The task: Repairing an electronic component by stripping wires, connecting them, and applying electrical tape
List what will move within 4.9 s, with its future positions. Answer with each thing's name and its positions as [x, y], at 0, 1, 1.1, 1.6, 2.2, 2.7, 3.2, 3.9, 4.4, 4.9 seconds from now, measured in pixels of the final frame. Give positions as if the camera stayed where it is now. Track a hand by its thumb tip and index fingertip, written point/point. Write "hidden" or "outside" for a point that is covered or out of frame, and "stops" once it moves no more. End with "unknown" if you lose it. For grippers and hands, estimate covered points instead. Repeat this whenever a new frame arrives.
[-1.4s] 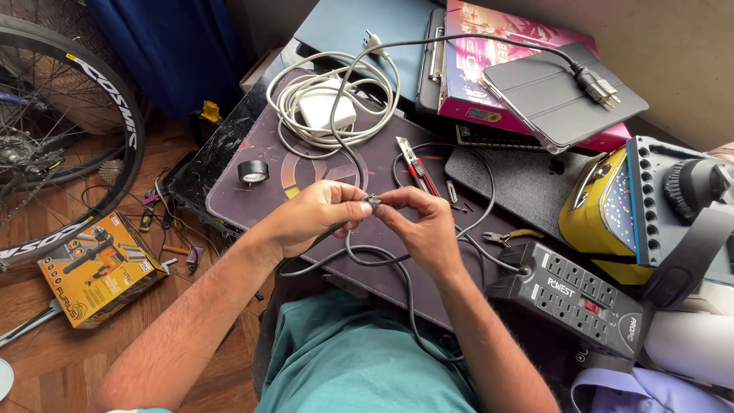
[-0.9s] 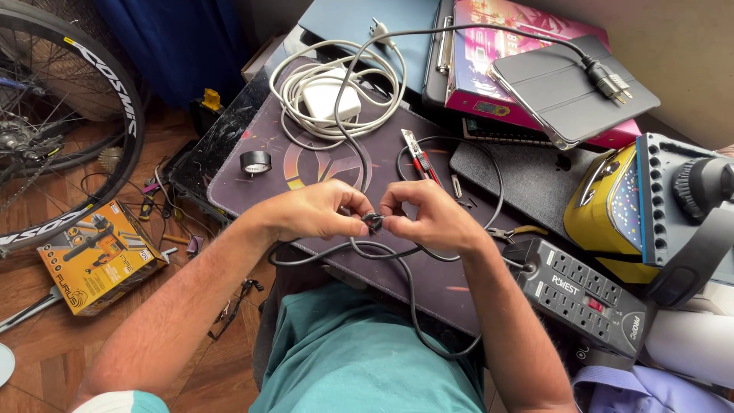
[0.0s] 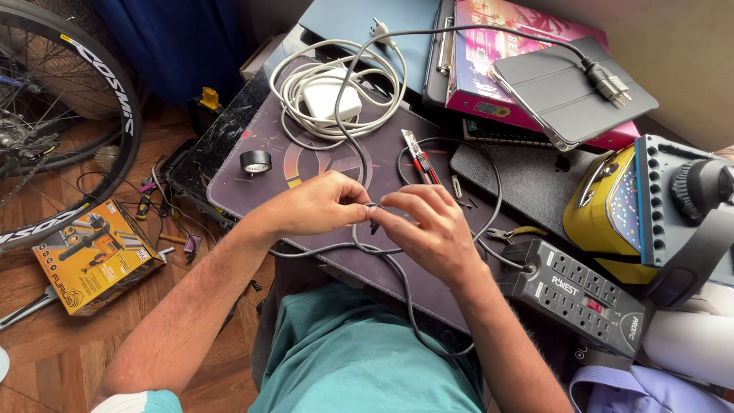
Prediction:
black power cord: [372, 206] [377, 216] [379, 211] [377, 208] [381, 200] [377, 206] [377, 214] [396, 209] [398, 205] [398, 195]
strip of black electrical tape: [375, 224] [391, 228] [396, 214] [397, 186] [402, 185] [385, 209] [387, 218] [386, 223] [385, 221] [401, 207]
left hand: [370, 211]/[366, 224] [371, 222]/[372, 229] [372, 218]/[376, 202] [376, 211]/[369, 207] [382, 204]/[374, 199] [377, 211]/[379, 204] [389, 222]/[399, 206] [395, 203]/[390, 198] [390, 196]/[390, 203] [395, 196]/[398, 197]
right hand: [384, 214]/[373, 213] [390, 221]/[383, 219] [400, 211]/[389, 210] [390, 194]/[390, 203] [403, 201]/[410, 194] [392, 211]/[381, 208] [394, 222]/[395, 229] [377, 240]/[383, 242] [390, 269]/[411, 203] [402, 201]/[401, 202]

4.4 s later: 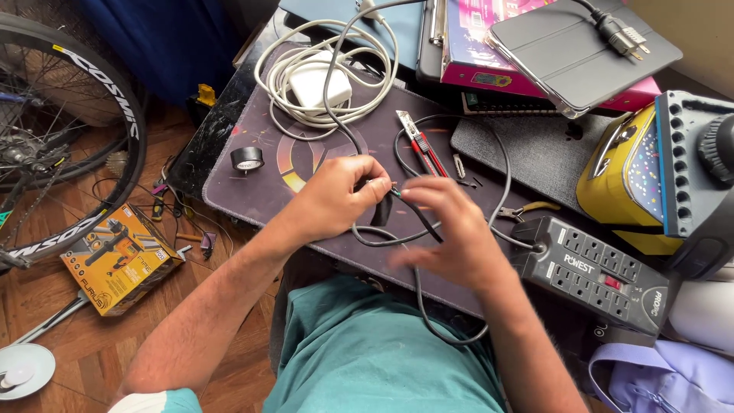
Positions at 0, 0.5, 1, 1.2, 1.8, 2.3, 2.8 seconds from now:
strip of black electrical tape: [382, 210] [394, 195] [401, 192] [401, 184] [396, 188] [384, 200] [385, 201]
left hand: [385, 183]/[386, 190] [389, 182]/[393, 183] [396, 198]/[383, 194] [393, 198]/[403, 181] [381, 176]/[376, 187] [386, 183]/[376, 195] [377, 196]/[385, 204]
right hand: [387, 260]/[404, 190] [395, 189]/[394, 190] [402, 181]/[410, 175] [398, 181]/[411, 177] [390, 198]/[389, 180] [375, 227]/[391, 164] [391, 202]/[387, 203]

